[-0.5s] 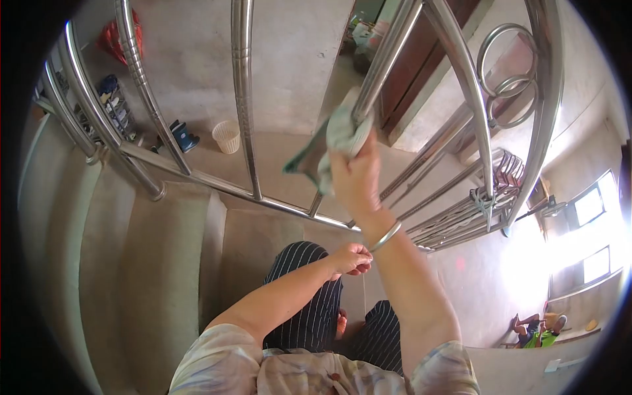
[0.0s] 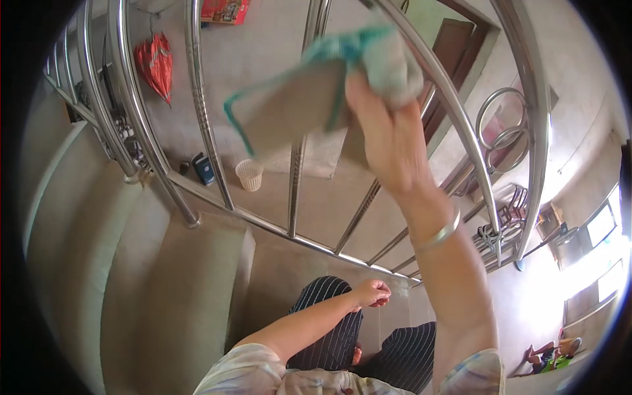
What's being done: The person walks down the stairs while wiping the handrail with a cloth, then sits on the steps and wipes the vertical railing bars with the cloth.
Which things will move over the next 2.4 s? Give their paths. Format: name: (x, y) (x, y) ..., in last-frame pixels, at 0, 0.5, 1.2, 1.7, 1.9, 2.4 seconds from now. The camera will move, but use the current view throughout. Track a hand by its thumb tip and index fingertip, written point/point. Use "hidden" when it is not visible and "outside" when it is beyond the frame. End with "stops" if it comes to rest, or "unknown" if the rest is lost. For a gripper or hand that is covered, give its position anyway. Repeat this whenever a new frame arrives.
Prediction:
grey cloth with teal trim: (324, 84) (278, 193) (279, 127) (301, 238) (282, 251) (317, 250)
left hand: (390, 294)/(389, 295) (392, 293)/(392, 293) (389, 293)/(390, 291) (388, 289)/(390, 291) (390, 295)/(389, 295) (380, 282)/(384, 284)
right hand: (351, 79)/(345, 73) (280, 182)/(285, 176) (282, 113)/(287, 104) (305, 239)/(309, 229) (299, 247)/(305, 233) (332, 262)/(330, 255)

